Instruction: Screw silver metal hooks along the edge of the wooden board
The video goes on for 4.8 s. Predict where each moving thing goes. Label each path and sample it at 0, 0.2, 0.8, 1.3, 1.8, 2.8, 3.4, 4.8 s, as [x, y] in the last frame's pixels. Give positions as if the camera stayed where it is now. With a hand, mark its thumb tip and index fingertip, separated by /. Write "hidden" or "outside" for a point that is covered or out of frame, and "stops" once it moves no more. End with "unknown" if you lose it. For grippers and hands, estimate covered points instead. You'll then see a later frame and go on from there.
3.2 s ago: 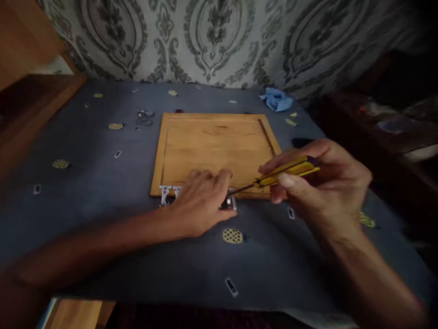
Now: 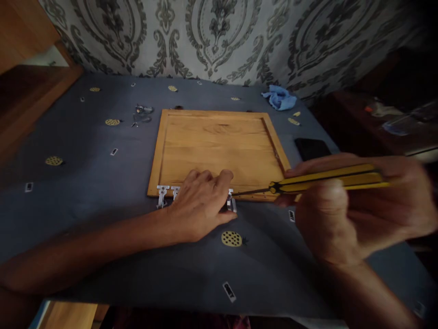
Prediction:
yellow and black screwdriver: hidden [295, 181] [288, 182] [282, 187] [303, 182] [280, 187] [284, 185] [294, 184]

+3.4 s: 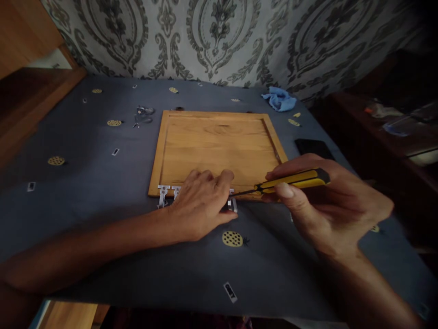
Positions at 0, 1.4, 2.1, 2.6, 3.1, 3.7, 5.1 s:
yellow and black screwdriver: [285, 184] [294, 182] [280, 182] [282, 183] [295, 180] [284, 183] [292, 181]
right hand: [269, 181]/[272, 182] [272, 175]/[278, 179] [265, 187]/[264, 168] [260, 186]/[267, 180] [278, 178]/[279, 173] [265, 181]/[269, 175] [274, 180]/[279, 175]

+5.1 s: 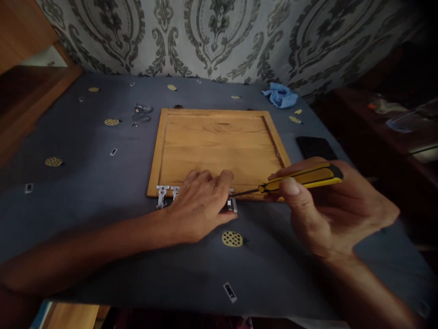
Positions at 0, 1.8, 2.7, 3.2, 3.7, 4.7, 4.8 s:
yellow and black screwdriver: [293, 182] [279, 185] [274, 184] [282, 176] [350, 163] [310, 179] [309, 178]
right hand: [274, 180]/[280, 176] [272, 193]/[260, 177] [255, 191]/[248, 180] [262, 184]/[281, 146] [323, 155]/[324, 157] [298, 173]/[304, 158] [296, 174]/[304, 158]

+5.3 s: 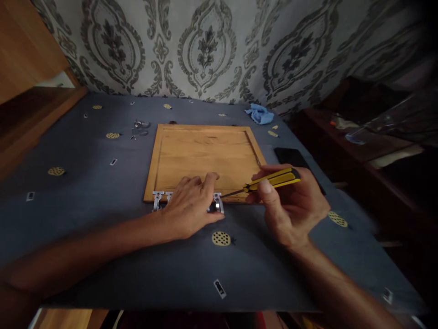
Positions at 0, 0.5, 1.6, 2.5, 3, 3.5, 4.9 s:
yellow and black screwdriver: [267, 182] [264, 182] [252, 196] [250, 178] [262, 181] [254, 180] [263, 183]
right hand: [254, 184]/[260, 170] [254, 185]/[259, 170] [239, 201]/[239, 181] [242, 178]/[243, 171] [255, 181]/[252, 175] [248, 181]/[243, 176] [251, 185]/[256, 182]

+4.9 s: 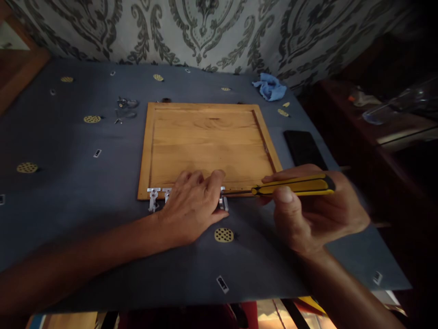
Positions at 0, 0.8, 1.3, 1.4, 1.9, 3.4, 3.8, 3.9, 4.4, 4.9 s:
yellow and black screwdriver: [287, 187] [278, 190] [273, 189] [272, 188] [271, 186] [277, 186] [279, 185] [277, 188] [275, 191] [303, 195]
right hand: [269, 188]/[278, 186] [261, 196]/[256, 180] [253, 196]/[264, 181] [255, 195]/[262, 180] [257, 195]/[258, 181] [260, 192]/[265, 182] [261, 190]/[268, 178] [259, 193]/[265, 183] [246, 194]/[269, 190] [270, 192]/[275, 185]

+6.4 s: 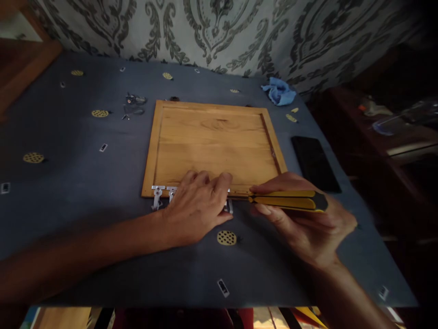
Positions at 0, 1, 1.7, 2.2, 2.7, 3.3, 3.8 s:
yellow and black screwdriver: [281, 200] [297, 194] [284, 195] [288, 194] [309, 189] [297, 185] [295, 191]
right hand: [250, 204]/[252, 197] [261, 194]/[267, 196] [254, 199]/[258, 198] [260, 201]/[258, 200] [281, 192]/[282, 187] [270, 187]/[276, 191] [271, 195]/[274, 196]

